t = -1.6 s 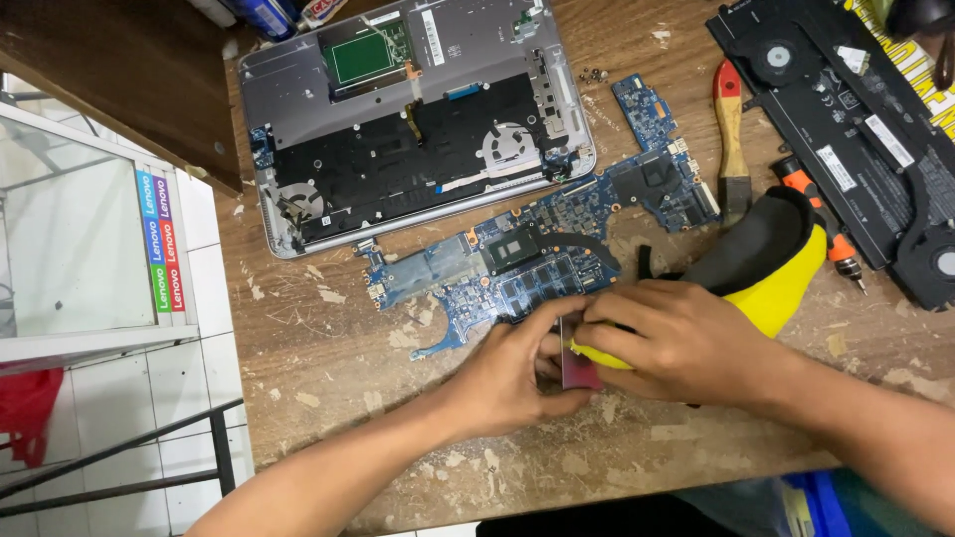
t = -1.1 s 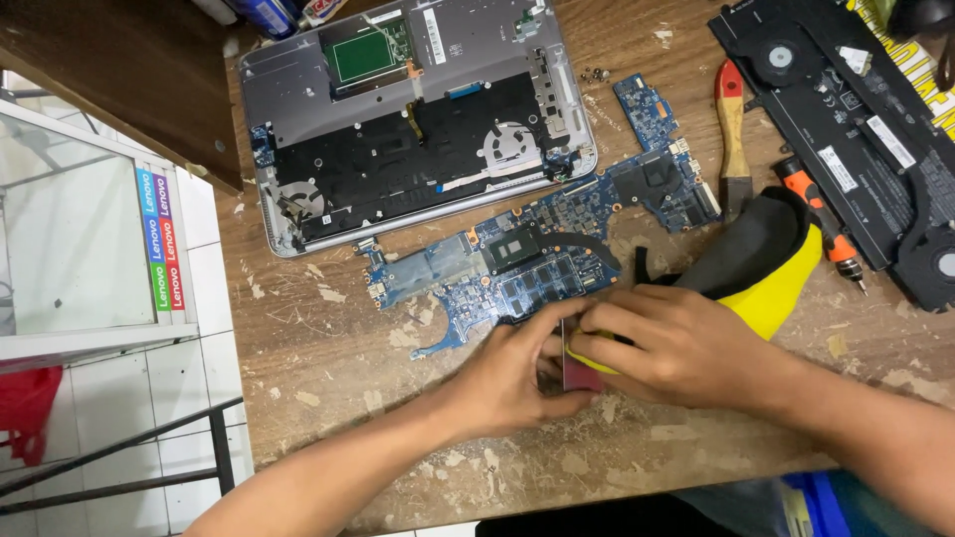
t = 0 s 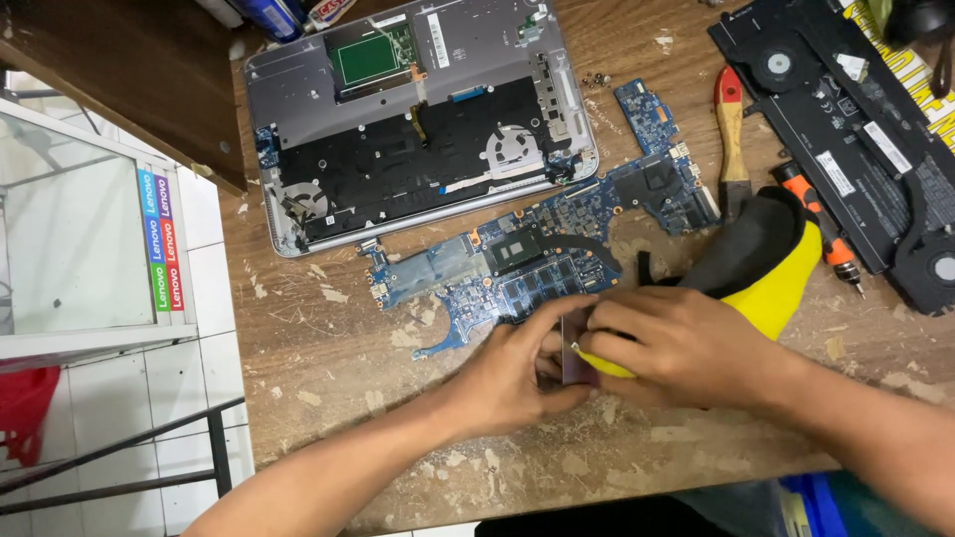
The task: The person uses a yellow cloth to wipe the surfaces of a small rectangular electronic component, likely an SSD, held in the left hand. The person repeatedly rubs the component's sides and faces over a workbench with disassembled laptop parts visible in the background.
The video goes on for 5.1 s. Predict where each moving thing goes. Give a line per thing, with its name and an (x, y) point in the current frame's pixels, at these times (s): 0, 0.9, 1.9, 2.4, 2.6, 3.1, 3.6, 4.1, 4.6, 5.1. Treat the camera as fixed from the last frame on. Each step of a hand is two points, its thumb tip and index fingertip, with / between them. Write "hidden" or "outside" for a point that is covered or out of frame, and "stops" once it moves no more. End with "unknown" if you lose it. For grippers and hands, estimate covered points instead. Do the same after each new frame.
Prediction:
small rectangular metal plate: (576, 351) (572, 327) (548, 310) (552, 313) (551, 314) (559, 319) (563, 319) (573, 350) (577, 359) (563, 342)
yellow and gray cloth: (746, 277) (741, 278) (760, 280) (773, 280) (755, 280) (761, 277) (759, 275) (760, 278) (769, 276) (769, 275)
left hand: (588, 400)/(596, 298) (577, 385)/(581, 285) (552, 333)/(552, 285) (551, 335)/(555, 290) (552, 339)/(558, 292) (557, 342)/(556, 282) (568, 345)/(567, 307) (556, 350)/(574, 345) (561, 364)/(575, 359) (575, 348)/(572, 350)
right hand: (588, 362)/(612, 351) (592, 371)/(590, 355) (599, 334)/(604, 328) (602, 325)/(610, 314) (599, 353)/(595, 341) (597, 335)/(600, 322) (600, 341)/(597, 330) (596, 339)/(598, 328) (601, 324)/(604, 314) (602, 322)/(602, 306)

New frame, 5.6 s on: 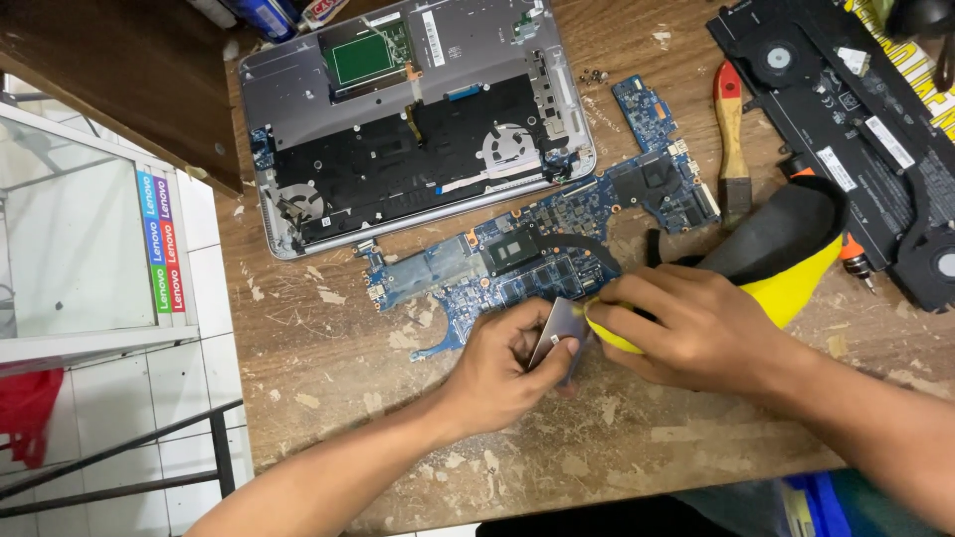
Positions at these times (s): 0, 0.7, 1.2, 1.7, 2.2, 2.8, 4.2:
yellow and gray cloth: (762, 268) (758, 269) (753, 272) (763, 271) (763, 265) (755, 266) (739, 273)
left hand: (577, 350)/(579, 336) (567, 336)/(572, 337) (572, 352)/(573, 358) (550, 326)/(559, 340) (572, 341)/(570, 311) (575, 350)/(574, 329) (555, 318)/(546, 304)
right hand: (596, 330)/(600, 316) (596, 337)/(601, 322) (597, 334)/(592, 335) (606, 320)/(610, 324) (617, 316)/(612, 314) (605, 322)/(598, 322) (594, 353)/(576, 338)

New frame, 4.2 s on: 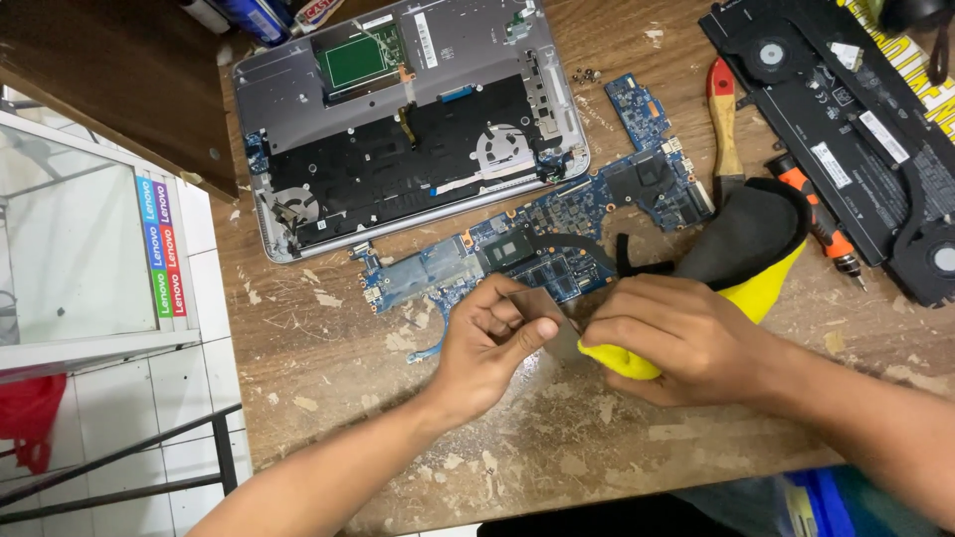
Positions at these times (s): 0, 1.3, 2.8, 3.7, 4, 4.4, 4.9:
small rectangular metal plate: (549, 324) (582, 367) (573, 348) (594, 370) (589, 371) (586, 367) (573, 331)
yellow and gray cloth: (737, 272) (749, 270) (760, 270) (751, 269) (746, 271) (747, 270) (763, 269)
left hand: (553, 319)/(544, 304) (587, 377)/(590, 354) (557, 357)/(582, 334) (563, 345)/(599, 324) (564, 344)/(603, 318) (576, 352)/(602, 322) (558, 330)/(578, 313)
right hand: (592, 353)/(574, 339) (600, 346)/(589, 331) (597, 320)/(586, 316) (590, 333)/(572, 330) (592, 340)/(570, 339) (588, 352)/(582, 336) (590, 325)/(589, 308)

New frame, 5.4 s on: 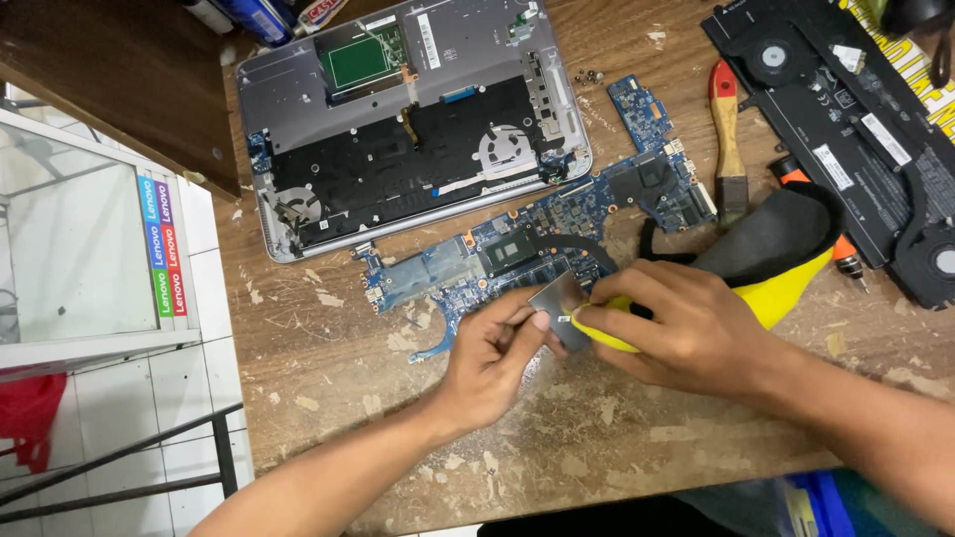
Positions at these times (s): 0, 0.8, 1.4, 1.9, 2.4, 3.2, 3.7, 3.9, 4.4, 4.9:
small rectangular metal plate: (564, 313) (572, 308) (555, 344) (567, 322) (562, 328) (545, 297) (565, 285) (589, 281) (580, 280) (576, 282)
yellow and gray cloth: (757, 268) (759, 271) (749, 265) (751, 265) (747, 265) (757, 273) (751, 266) (766, 258) (763, 247) (735, 241)
left hand: (547, 323)/(568, 296) (555, 351)/(564, 309) (573, 369)/(576, 295) (567, 337)/(573, 310) (546, 316)/(561, 297) (542, 313)/(510, 279) (588, 290)/(583, 240) (604, 285)/(609, 231) (571, 276)/(575, 237) (547, 258)/(567, 235)
right hand: (586, 328)/(588, 316) (585, 326)/(596, 315) (593, 328)/(586, 336) (592, 328)/(583, 331) (591, 331)/(577, 333) (585, 306)/(589, 287) (591, 273)/(601, 267) (608, 246)/(614, 241) (615, 243)/(613, 238) (595, 283)/(586, 273)

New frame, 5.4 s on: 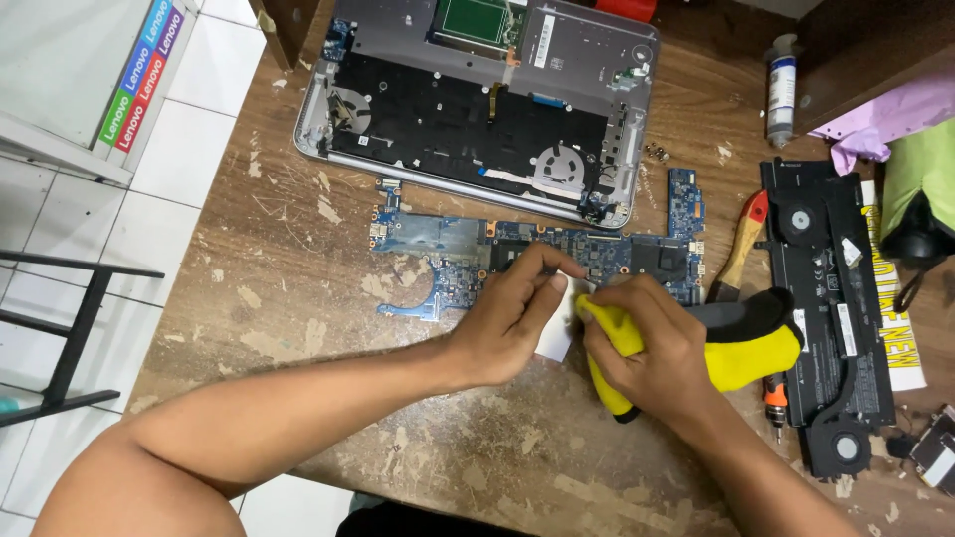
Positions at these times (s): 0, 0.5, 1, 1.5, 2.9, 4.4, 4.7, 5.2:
yellow and gray cloth: (718, 348) (722, 344) (716, 338) (712, 333) (711, 334) (740, 340) (712, 334) (714, 333)
right hand: (587, 310)/(585, 299) (583, 319)/(584, 309) (574, 340)/(572, 330) (566, 354)/(559, 350) (575, 345)/(571, 342) (617, 291)/(623, 286) (575, 345)/(574, 347) (580, 334)/(571, 329)

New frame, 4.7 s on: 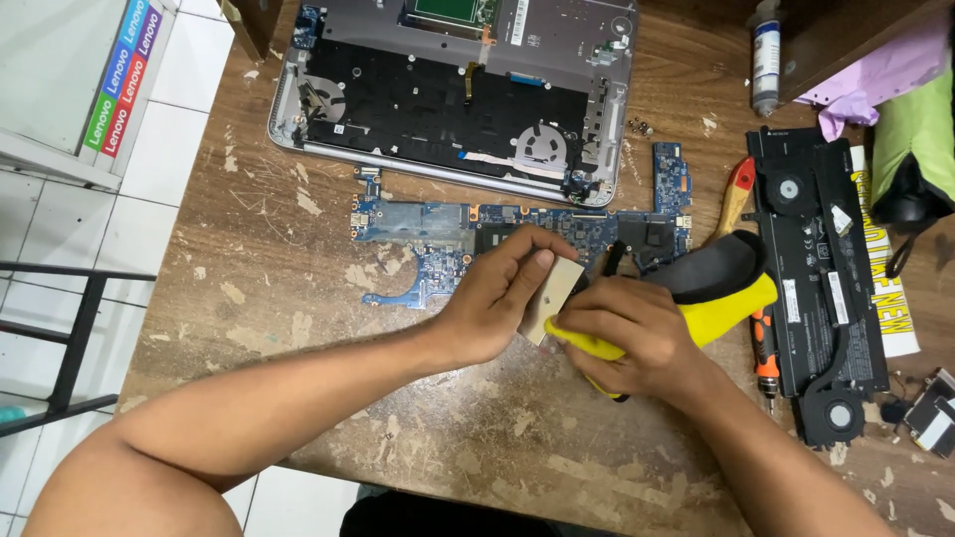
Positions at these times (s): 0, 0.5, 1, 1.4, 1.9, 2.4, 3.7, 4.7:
yellow and gray cloth: (694, 307) (696, 306) (706, 308) (702, 305) (707, 311) stops
left hand: (539, 251)/(574, 251) (539, 253)/(574, 253) (539, 250)/(575, 252) (539, 251)/(570, 250) (554, 264)/(572, 249) (537, 287)/(565, 252) (559, 286)/(590, 261) (545, 270)/(586, 247)
right hand: (559, 326)/(557, 328) (563, 314)/(554, 310) (573, 296)/(570, 289) (567, 303)/(566, 297) (574, 287)/(573, 280) (573, 290)/(573, 285) (582, 288)/(583, 284) (577, 289)/(575, 284)

